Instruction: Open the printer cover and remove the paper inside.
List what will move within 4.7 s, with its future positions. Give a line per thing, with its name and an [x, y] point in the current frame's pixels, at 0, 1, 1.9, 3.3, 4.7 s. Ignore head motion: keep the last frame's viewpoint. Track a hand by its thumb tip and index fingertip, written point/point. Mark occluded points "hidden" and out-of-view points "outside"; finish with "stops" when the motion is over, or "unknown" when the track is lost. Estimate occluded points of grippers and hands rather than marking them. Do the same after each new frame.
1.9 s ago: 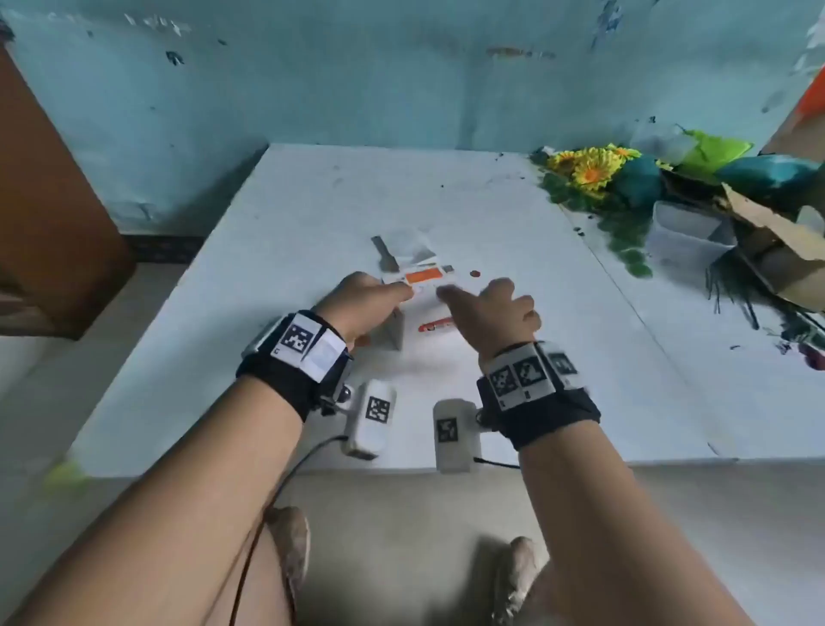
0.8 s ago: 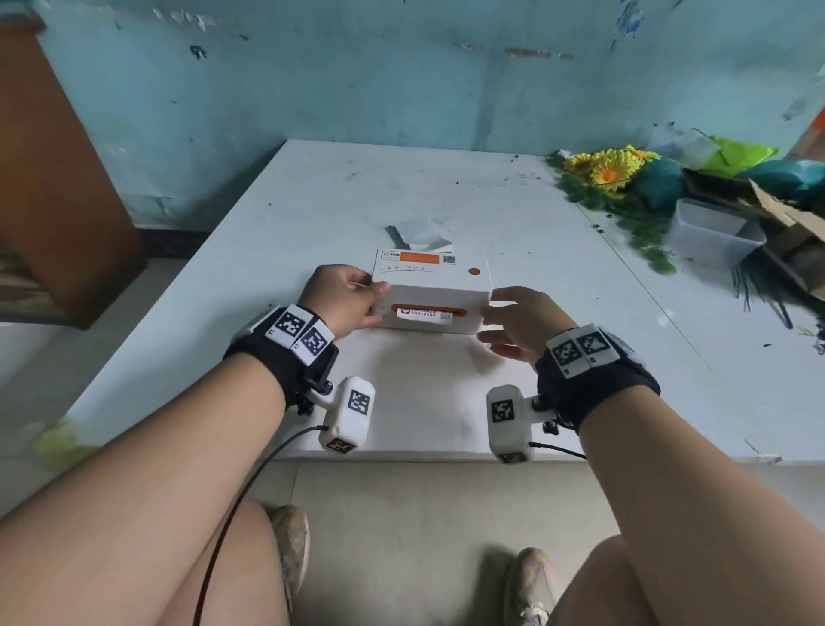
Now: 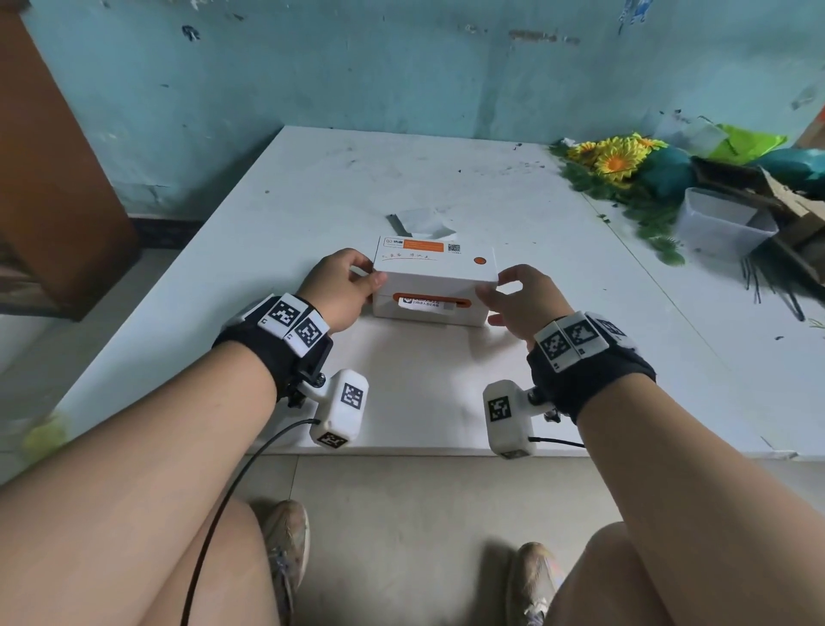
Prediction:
left hand: [387, 273]/[376, 276] [381, 276]/[376, 278] [382, 262]/[376, 274] [409, 306]/[371, 286] [399, 292]/[385, 280]
right hand: [475, 282]/[492, 282] [474, 288]/[492, 287] [483, 278]/[494, 285] [485, 268]/[503, 254] [424, 331]/[423, 297]

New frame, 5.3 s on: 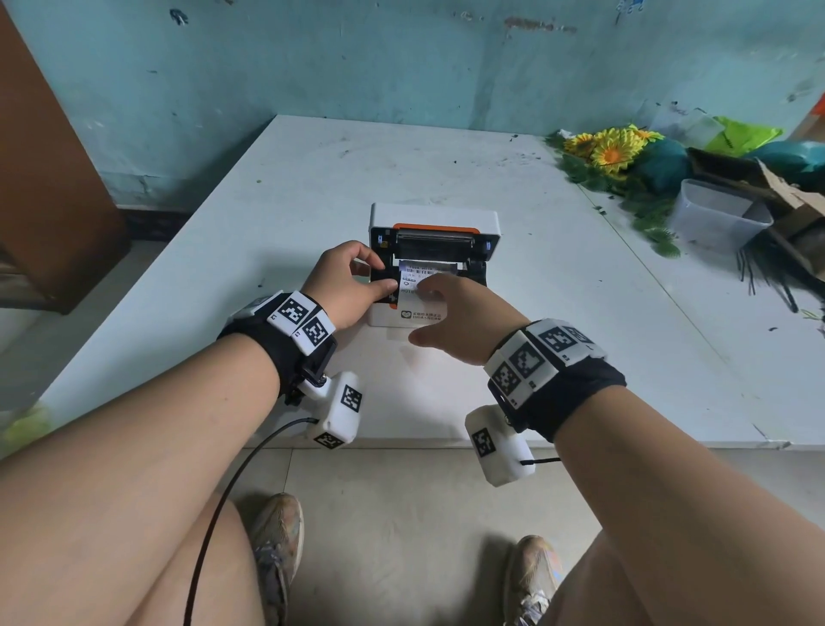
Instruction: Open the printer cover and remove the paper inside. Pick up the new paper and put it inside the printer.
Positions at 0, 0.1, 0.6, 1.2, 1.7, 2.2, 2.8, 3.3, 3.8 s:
white and orange label printer: [433, 263] [432, 263] [431, 264] [425, 269] [430, 267] [431, 267] [446, 268] [458, 267] [458, 266]
printed paper label: [423, 290] [422, 290] [422, 284] [466, 254] [577, 205] [543, 288] hidden hidden hidden
left hand: [391, 280]/[378, 269] [391, 281]/[378, 269] [391, 278]/[378, 267] [392, 276]/[377, 265] [386, 273]/[376, 265] [389, 276]/[377, 267] [393, 279]/[399, 265] [409, 225]/[409, 251] [403, 193]/[403, 199]
right hand: [409, 332]/[417, 286] [416, 331]/[417, 287] [440, 300]/[421, 287] [507, 249]/[504, 277] [607, 227]/[599, 195] [551, 306]/[533, 303] [486, 264]/[511, 240] [509, 215]/[515, 229] [505, 223]/[502, 235]

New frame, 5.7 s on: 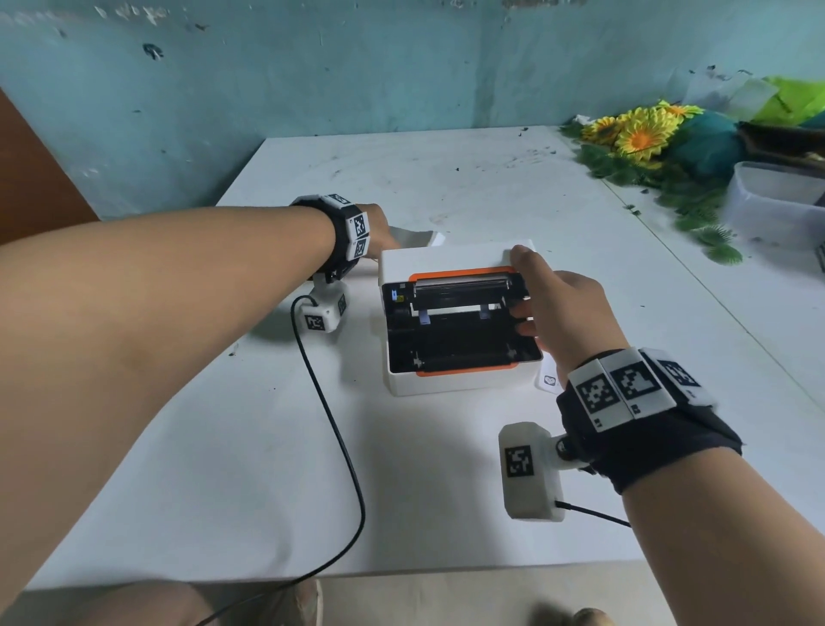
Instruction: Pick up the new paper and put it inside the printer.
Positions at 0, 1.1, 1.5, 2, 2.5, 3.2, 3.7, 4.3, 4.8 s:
white and orange label printer: [459, 318] [442, 322] [437, 336] [420, 364] [418, 355] [416, 342] [412, 348] [413, 353] [416, 358]
folded strip of blank white label paper: [415, 238] [412, 220] [420, 235] [419, 261] [418, 255] [408, 242] [423, 247] [413, 251] [412, 250]
left hand: [406, 263]/[379, 260] [396, 218]/[393, 214] [409, 262]/[414, 258] [395, 270]/[391, 269] [395, 255]/[391, 281] [381, 230]/[360, 248] [403, 247]/[403, 254] [392, 234]/[394, 243] [387, 236]/[392, 247]
right hand: [518, 249]/[513, 300] [500, 264]/[490, 300] [490, 286]/[497, 305] [487, 287]/[494, 340] [467, 268]/[518, 318] [436, 369]/[447, 311] [454, 233]/[454, 238] [406, 299]/[461, 248] [406, 305]/[458, 265]

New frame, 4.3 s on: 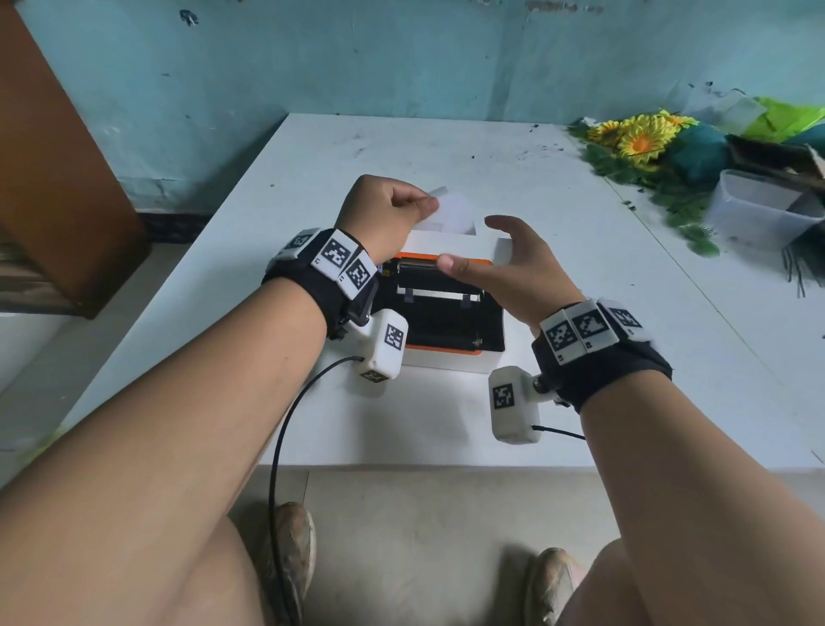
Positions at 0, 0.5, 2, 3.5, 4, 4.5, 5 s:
folded strip of blank white label paper: [449, 214] [448, 213] [477, 207] [437, 221] stops
left hand: [432, 198]/[432, 207] [429, 199]/[431, 210] [413, 213]/[396, 211] [396, 229]/[415, 259] [431, 241]/[426, 264] [428, 244]/[429, 260] [432, 236]/[430, 266]
right hand: [445, 251]/[488, 216] [445, 255]/[485, 229] [527, 174]/[488, 221] [517, 225]/[490, 265] [458, 261]/[452, 283] [464, 256]/[458, 281] [462, 252]/[457, 281]

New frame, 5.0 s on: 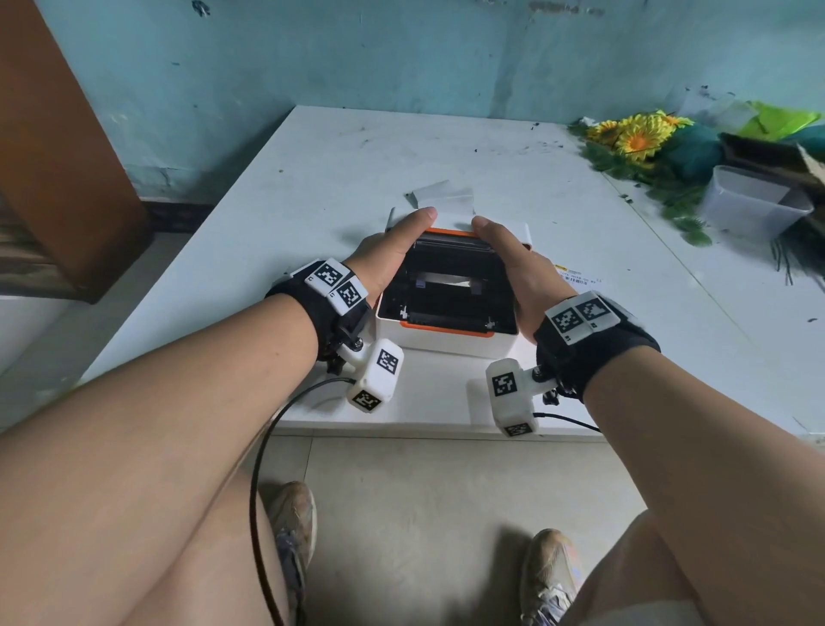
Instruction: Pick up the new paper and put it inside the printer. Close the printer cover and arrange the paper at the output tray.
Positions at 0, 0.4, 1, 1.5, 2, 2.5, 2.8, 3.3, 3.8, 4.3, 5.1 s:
left hand: [440, 207]/[435, 244] [443, 215]/[442, 242] [444, 217]/[445, 244] [447, 215]/[441, 237] [444, 221]/[442, 241] [447, 218]/[440, 241] [447, 218]/[438, 234] [448, 219]/[438, 231] [445, 223]/[446, 240] [443, 228]/[445, 258] [443, 229]/[440, 254]
right hand: [469, 223]/[462, 257] [469, 223]/[466, 255] [469, 222]/[459, 255] [489, 226]/[451, 251] [561, 200]/[468, 263] [526, 216]/[478, 253] [525, 222]/[475, 250] [525, 223]/[475, 250] [530, 222]/[476, 257] [477, 227]/[468, 257] [482, 228]/[469, 260]

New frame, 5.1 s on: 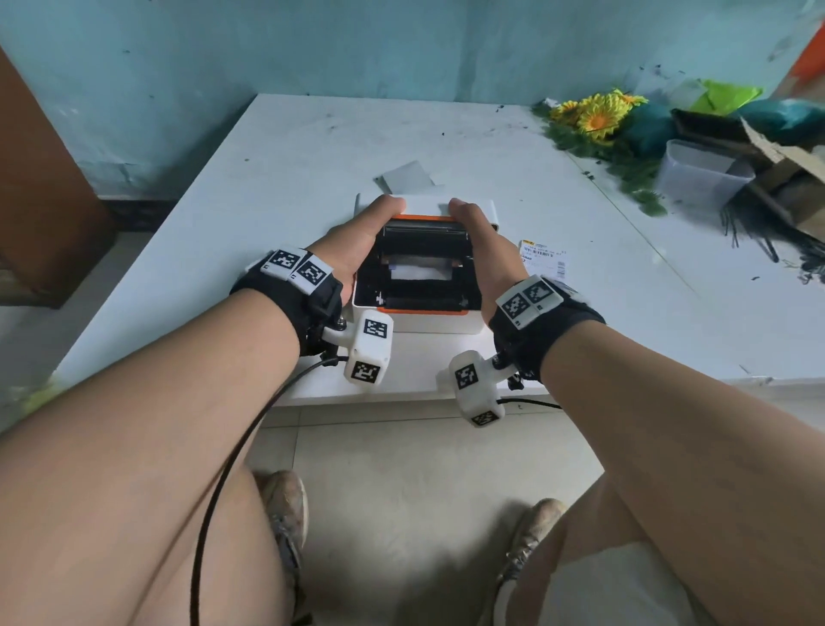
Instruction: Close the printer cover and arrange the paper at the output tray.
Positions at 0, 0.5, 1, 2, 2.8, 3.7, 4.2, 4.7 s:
folded strip of blank white label paper: [409, 181] [419, 268] [419, 263] [419, 270] [425, 278] [424, 279] [423, 285] [425, 289]
left hand: [411, 205]/[411, 232] [407, 196]/[400, 231] [407, 192]/[401, 226] [405, 188]/[400, 227] stops

